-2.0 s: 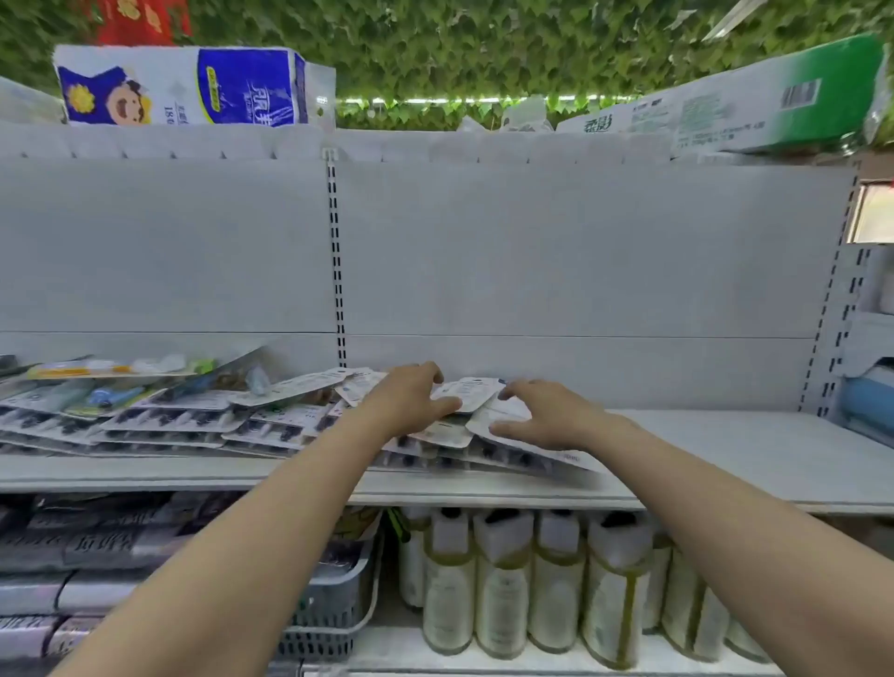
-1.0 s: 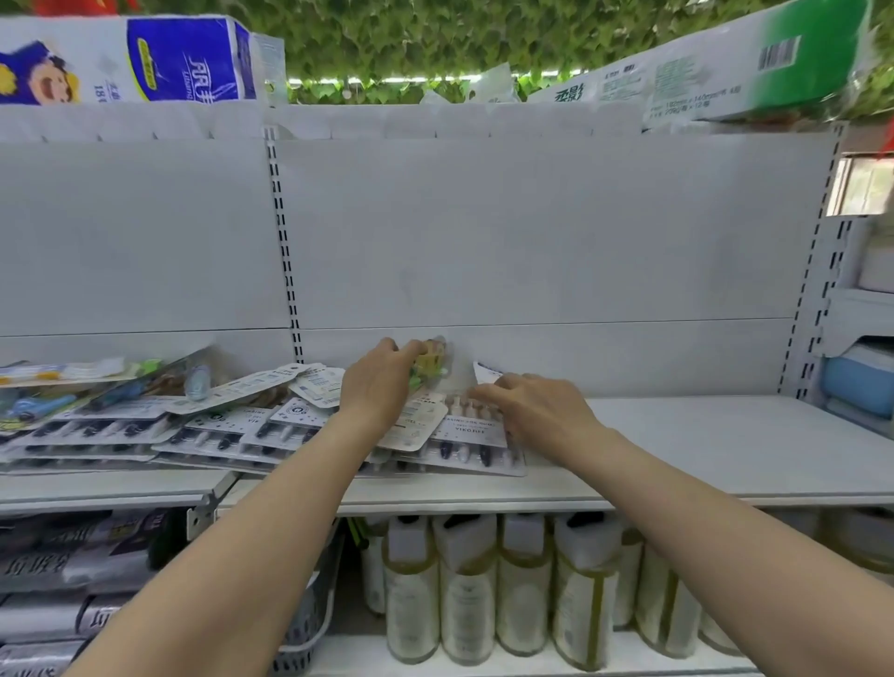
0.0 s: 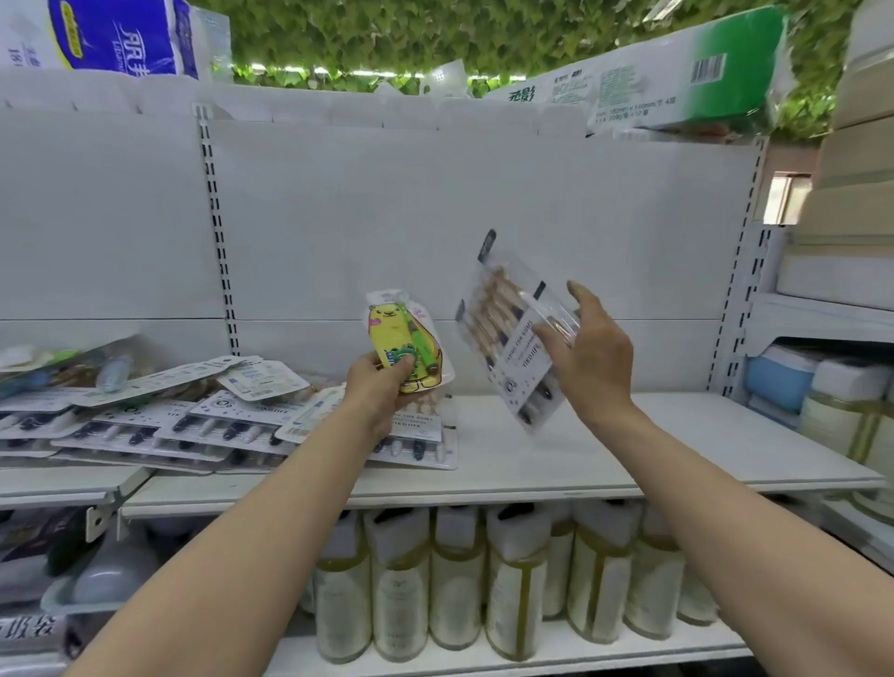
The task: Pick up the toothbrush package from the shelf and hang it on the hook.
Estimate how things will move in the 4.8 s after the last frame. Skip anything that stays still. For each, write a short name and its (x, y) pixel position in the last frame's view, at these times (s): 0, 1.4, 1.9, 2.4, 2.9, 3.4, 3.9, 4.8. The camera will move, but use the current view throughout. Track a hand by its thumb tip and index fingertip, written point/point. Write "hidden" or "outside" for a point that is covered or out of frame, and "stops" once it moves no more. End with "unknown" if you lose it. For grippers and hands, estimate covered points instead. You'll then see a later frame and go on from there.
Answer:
yellow bear green toothbrush package: (405, 343) outside hidden hidden hidden hidden outside outside
white six-piece toothbrush package: (517, 332) outside outside hidden hidden hidden outside outside
left hand: (413, 363)/(413, 359) outside unknown
right hand: (539, 321)/(569, 287) outside outside outside outside outside outside unknown

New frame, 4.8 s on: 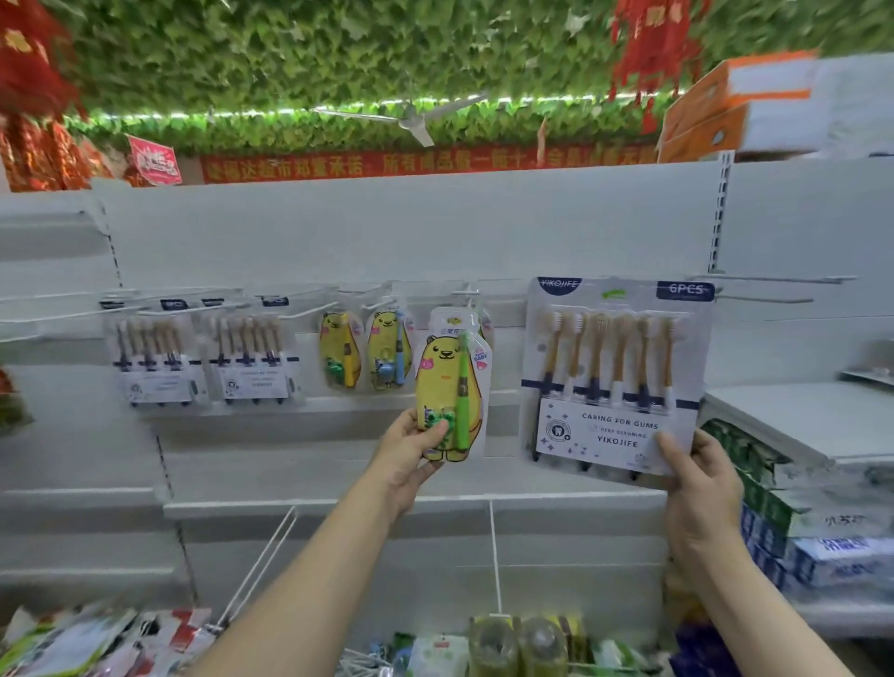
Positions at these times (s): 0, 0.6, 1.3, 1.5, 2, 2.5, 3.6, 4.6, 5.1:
yellow bear green toothbrush package: (453, 384) (461, 370) (466, 353) stops
white six-piece toothbrush package: (616, 380) (591, 358) (581, 349) (583, 352) (565, 376) (297, 482) outside (77, 366) (120, 360)
left hand: (451, 430)/(443, 414) (463, 406)/(456, 391) (469, 385)/(463, 374) (469, 383)/(461, 373) (399, 354)/(397, 372) (241, 416)/(240, 396) outside (57, 335)/(59, 325) (96, 332)/(101, 323)
right hand: (673, 442)/(671, 420) (641, 415)/(643, 396) (638, 401)/(636, 384) (642, 404)/(639, 384) (629, 439)/(631, 413) (366, 539)/(399, 513) (63, 440)/(69, 430) (120, 396)/(120, 401) (151, 388)/(156, 392)

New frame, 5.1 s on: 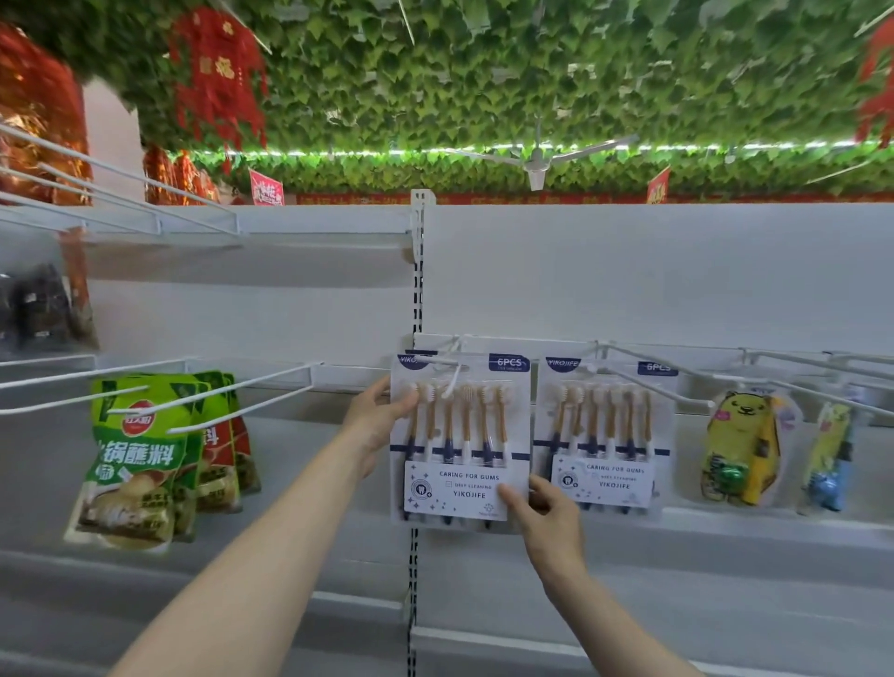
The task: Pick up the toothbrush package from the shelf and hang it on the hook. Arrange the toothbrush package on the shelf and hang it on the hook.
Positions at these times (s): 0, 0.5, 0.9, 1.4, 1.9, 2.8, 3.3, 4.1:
left hand: (423, 394)/(415, 381) (415, 411)/(392, 401) (475, 553)/(459, 479) outside unknown
right hand: (499, 485)/(502, 492) (508, 484)/(534, 475) (637, 601)/(654, 519) unknown

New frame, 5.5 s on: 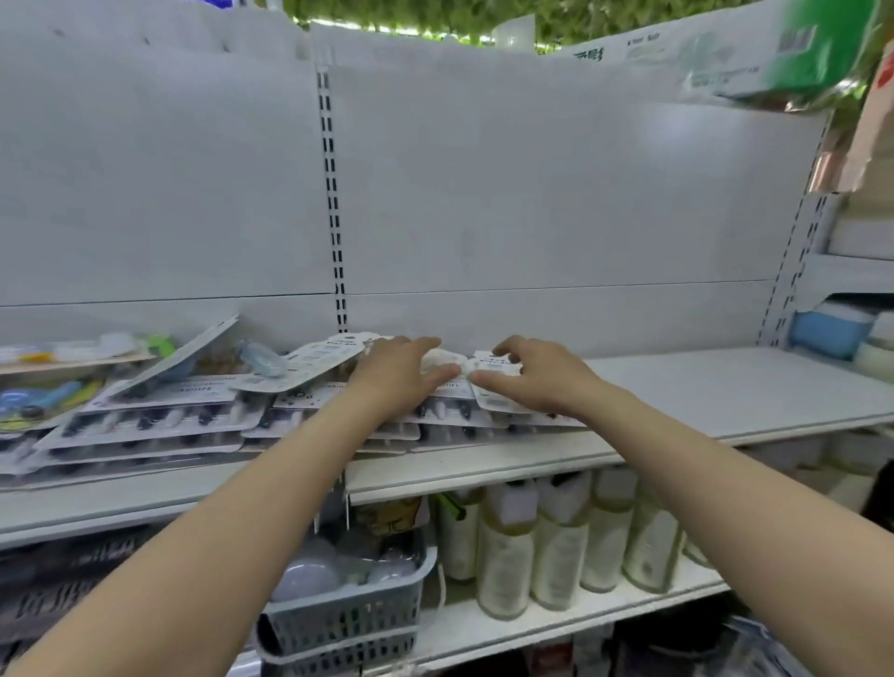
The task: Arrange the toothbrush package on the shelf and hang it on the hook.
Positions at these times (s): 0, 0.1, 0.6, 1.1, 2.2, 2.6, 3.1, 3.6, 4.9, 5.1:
yellow bear green toothbrush package: (497, 382) (497, 382) (509, 384) (505, 373) (542, 339) (530, 347) (551, 305) (394, 320) hidden hidden
yellow bear green toothbrush package: (436, 362) (436, 362) (434, 362) (432, 361) (432, 339) (431, 314) (444, 319) (277, 351) hidden hidden
left hand: (457, 366)/(437, 338) (455, 369)/(435, 345) (441, 370)/(445, 330) (456, 374)/(441, 341) (450, 362)/(440, 337) (429, 330)/(405, 288) (442, 325)/(415, 334) (285, 386)/(262, 390) unknown
right hand: (469, 373)/(495, 352) (460, 377)/(490, 352) (473, 402)/(479, 350) (490, 405)/(489, 353) (540, 363)/(521, 349) (539, 335)/(526, 337) (569, 300)/(565, 293) (420, 334)/(420, 325) unknown

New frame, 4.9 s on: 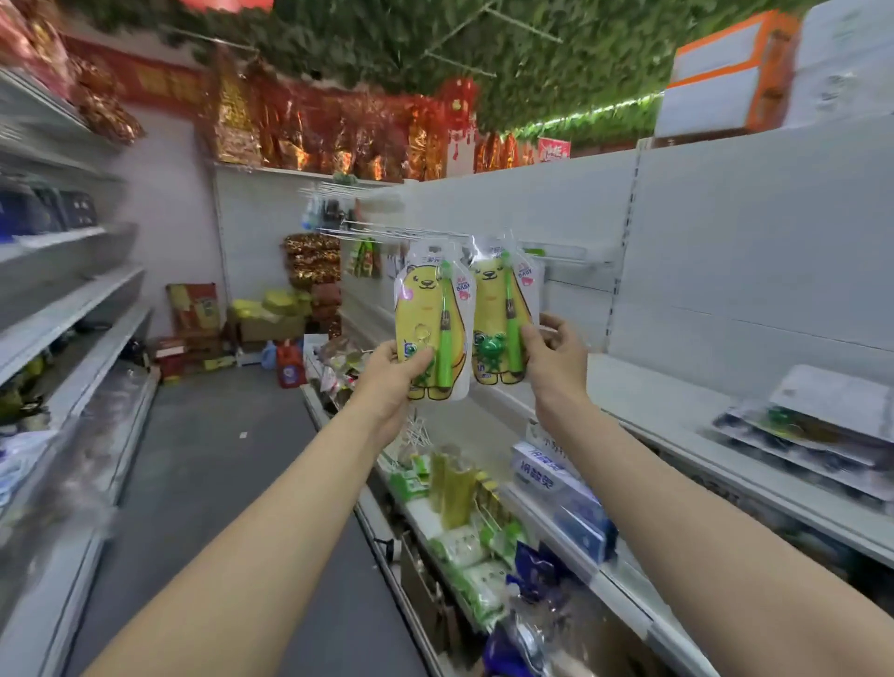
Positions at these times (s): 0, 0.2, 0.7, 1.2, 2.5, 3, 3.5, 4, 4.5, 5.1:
yellow bear green toothbrush package: (503, 311) (425, 284) (362, 279) (393, 270) (443, 271) (413, 257) hidden hidden hidden hidden
yellow bear green toothbrush package: (433, 320) (373, 295) (315, 271) (354, 267) (407, 270) (407, 275) (412, 270) (429, 271) (444, 270) (442, 269)
left hand: (431, 355)/(426, 347) (367, 322)/(362, 317) (306, 289)/(306, 285) (346, 280)/(348, 278) (395, 280)/(401, 277) (393, 287)/(398, 283) (402, 282)/(406, 278) (420, 284)/(424, 279) (439, 284)/(441, 279) (437, 283)/(440, 280)
right hand: (527, 324)/(536, 316) (443, 301)/(449, 296) (372, 290)/(380, 290) (399, 278)/(404, 277) (442, 279)/(451, 279) (413, 250)/(420, 254) (414, 248)/(422, 248) (430, 250)/(433, 251) (445, 250)/(444, 250) (441, 249)/(441, 250)

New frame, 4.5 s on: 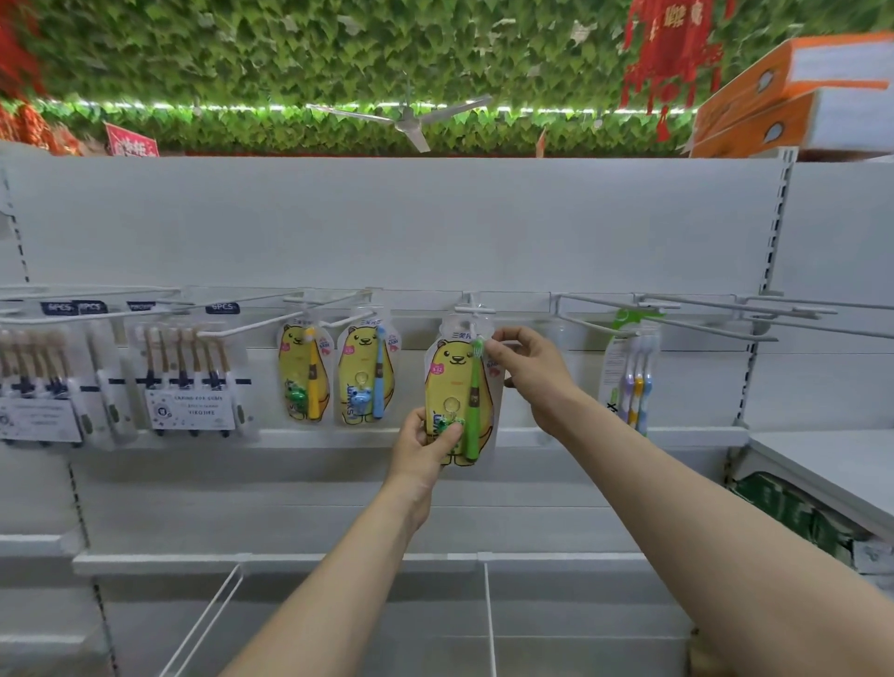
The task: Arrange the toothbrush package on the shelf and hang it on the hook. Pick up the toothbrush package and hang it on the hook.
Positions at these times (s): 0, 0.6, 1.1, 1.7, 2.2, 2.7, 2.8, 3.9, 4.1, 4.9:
left hand: (462, 426)/(449, 412) (461, 426)/(446, 413) (461, 458)/(430, 409) outside outside outside outside outside outside outside
right hand: (486, 342)/(492, 343) (484, 343)/(490, 345) (532, 405)/(538, 376) outside unknown

